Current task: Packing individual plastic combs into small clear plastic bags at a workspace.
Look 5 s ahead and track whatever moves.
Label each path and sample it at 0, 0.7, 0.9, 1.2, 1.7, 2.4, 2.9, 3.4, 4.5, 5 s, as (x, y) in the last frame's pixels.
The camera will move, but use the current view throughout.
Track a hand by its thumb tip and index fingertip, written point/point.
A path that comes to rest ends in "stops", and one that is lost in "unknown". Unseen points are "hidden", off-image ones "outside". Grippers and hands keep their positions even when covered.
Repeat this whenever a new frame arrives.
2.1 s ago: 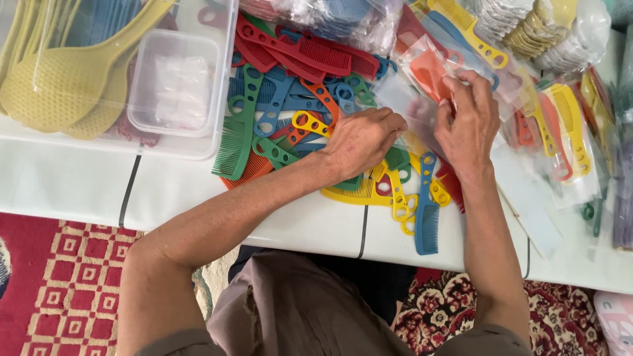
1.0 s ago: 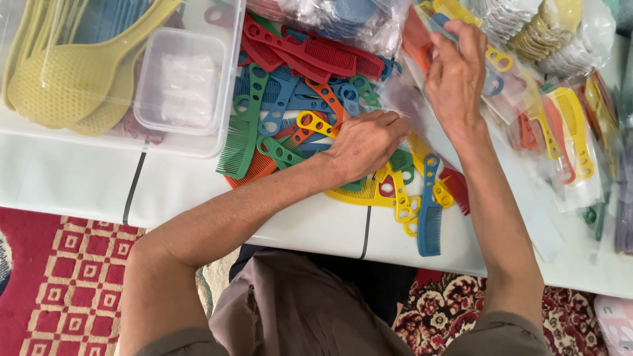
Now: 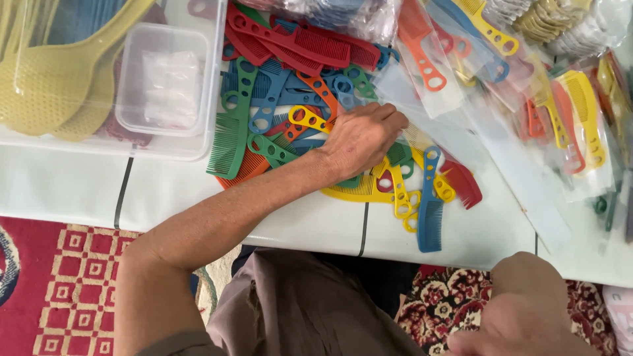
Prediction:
orange comb in clear bag: (419, 47) (428, 38) (432, 48) stops
small clear plastic bag: hidden hidden hidden (424, 118) (427, 126) (420, 132) (448, 53) (440, 52) (396, 118) (377, 97)
blue plastic comb: (430, 201) (430, 201) (430, 201) (430, 201) (430, 201) (430, 201) (427, 217) (425, 204) (417, 198) (417, 198)
left hand: (398, 130)/(400, 132) (393, 130)/(402, 130) (397, 131)/(403, 132) (397, 121)/(407, 117) (397, 123)/(408, 116) (424, 160)/(421, 133) (405, 266)/(430, 232) (407, 241)/(426, 209) (431, 174)/(430, 136) (394, 101)/(411, 92)
right hand: (410, 304)/(408, 295) (454, 79)/(438, 66) (427, 109)/(427, 88) (413, 125)/(415, 99) (446, 100)/(437, 84) (429, 117)/(428, 109) (487, 86)/(488, 81) (479, 86)/(481, 80) (441, 116)/(441, 110) (444, 117)/(431, 109)

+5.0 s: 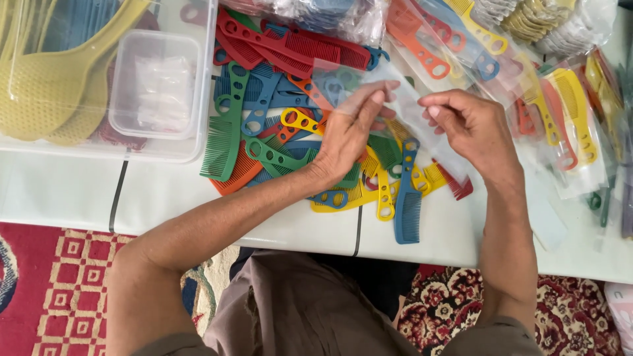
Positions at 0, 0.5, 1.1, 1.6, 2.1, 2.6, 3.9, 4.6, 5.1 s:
small clear plastic bag: (364, 93) (328, 76) (333, 74) (337, 75) (342, 75) (348, 79) (378, 105) (415, 100) (407, 92)
blue plastic comb: (408, 192) (410, 189) (423, 182) (436, 181) (458, 117) (450, 102) (521, 71) (522, 88) (511, 108)
left hand: (380, 96)/(398, 86) (351, 74)/(369, 57) (357, 79)/(373, 61) (361, 79)/(378, 66) (364, 82)/(381, 73) (368, 88)/(384, 75) (392, 111)/(411, 102) (395, 107)/(410, 99) (414, 155)/(420, 149)
right hand: (432, 111)/(419, 103) (394, 162)/(398, 122) (407, 155)/(391, 122) (418, 154)/(391, 116) (472, 94)/(485, 68) (467, 96)/(469, 72) (458, 91)/(456, 78) (433, 110)/(431, 110) (426, 106)/(424, 98)

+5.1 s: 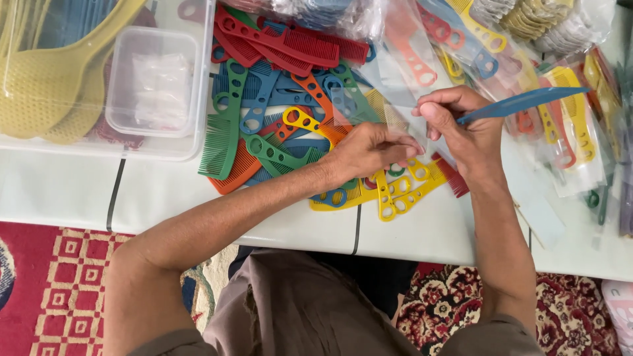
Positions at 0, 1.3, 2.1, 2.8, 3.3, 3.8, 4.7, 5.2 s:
small clear plastic bag: (408, 89) (359, 63) (333, 54) (352, 57) (352, 51) (347, 53) (338, 35) (349, 35)
blue plastic comb: (512, 105) (493, 107) (494, 93) (489, 98) (500, 95) (489, 97) (443, 91) (448, 100)
left hand: (414, 152)/(421, 147) (404, 110)/(403, 119) (403, 114)/(405, 114) (398, 112)/(404, 116) (397, 107)/(398, 111) (398, 110)/(399, 102) (385, 88)/(387, 85) (387, 86)/(384, 92)
right hand: (427, 103)/(425, 96) (412, 123)/(415, 97) (413, 108)/(411, 100) (408, 111)/(406, 100) (413, 112)/(413, 92) (404, 110)/(405, 93) (428, 97)/(411, 97) (426, 108)/(449, 74)

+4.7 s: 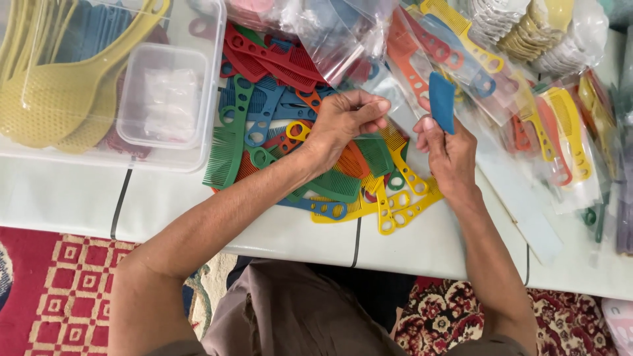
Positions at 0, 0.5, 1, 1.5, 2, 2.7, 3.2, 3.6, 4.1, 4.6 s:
small clear plastic bag: (343, 54) (354, 55) (354, 55) (357, 58) stops
blue plastic comb: (443, 111) (448, 119) (439, 133) (440, 136) (440, 137) (440, 142) stops
left hand: (388, 105)/(389, 103) (389, 104)/(386, 109) (393, 102)/(386, 115) (397, 111)/(389, 118) (394, 114)/(393, 114) (392, 109)/(384, 117) (396, 114)/(388, 126) (394, 111)/(385, 127) (394, 112)/(387, 126) (393, 111)/(390, 124)
right hand: (429, 116)/(413, 115) (427, 126)/(449, 94) (421, 134)/(432, 116) (426, 137)/(430, 127) (426, 137)/(429, 128) (423, 144)/(428, 133) stops

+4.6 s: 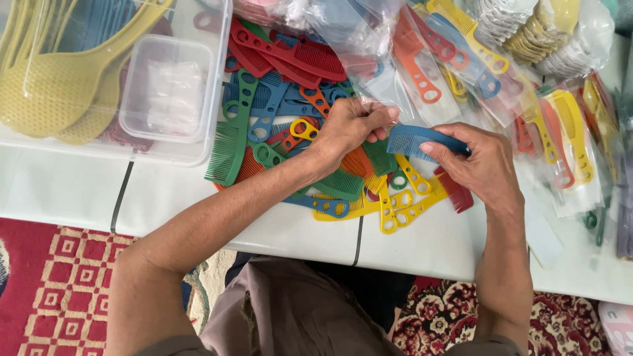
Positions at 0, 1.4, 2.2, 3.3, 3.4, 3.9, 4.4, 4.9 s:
small clear plastic bag: (361, 59) (357, 60) (342, 56) (374, 76) (374, 76) (367, 62) (372, 64) (359, 61)
blue plastic comb: (443, 142) (447, 139) (446, 127) (449, 133) (452, 133) (443, 149) (439, 146) (436, 152)
left hand: (396, 110)/(394, 124) (401, 116)/(401, 132) (397, 114)/(404, 122) (408, 143)/(416, 140) (406, 133)/(412, 131) (399, 116)/(402, 116) (403, 127)/(409, 117) (396, 118)/(399, 112)
right hand: (425, 145)/(432, 135) (430, 140)/(439, 136) (445, 123)/(447, 128) (431, 130)/(439, 124) (456, 121)/(444, 119) (435, 143)/(432, 151) (423, 146)/(422, 153) (421, 152)/(423, 161)

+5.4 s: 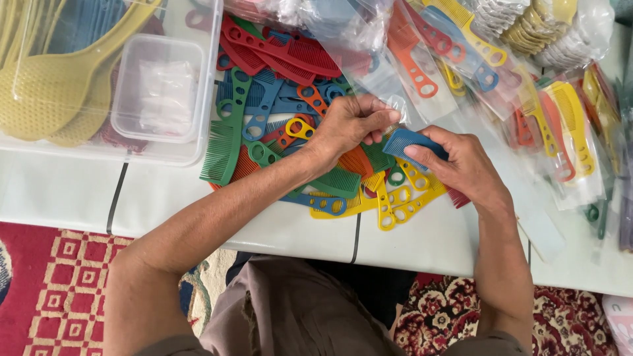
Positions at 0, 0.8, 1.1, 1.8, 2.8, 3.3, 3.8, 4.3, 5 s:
small clear plastic bag: (361, 59) (357, 70) (352, 79) (362, 72) (392, 87) (382, 79) (380, 67) (344, 106) (335, 106)
blue plastic comb: (429, 150) (427, 132) (442, 127) (470, 123) (468, 122) (472, 121) (470, 128) (477, 124) (481, 121)
left hand: (396, 117)/(394, 116) (402, 126)/(406, 118) (386, 89)/(392, 80) (365, 65)/(374, 61) (380, 76)/(383, 75) (363, 64)/(377, 57) (417, 138)/(440, 119) (409, 123)/(409, 118) (404, 116)/(403, 112)
right hand: (410, 150)/(412, 156) (407, 139)/(421, 117) (422, 135)/(432, 121) (452, 130)/(450, 118) (452, 131)/(453, 124) (456, 128)/(452, 119) (447, 138)/(444, 121) (461, 124)/(446, 111) (467, 118)/(459, 115)

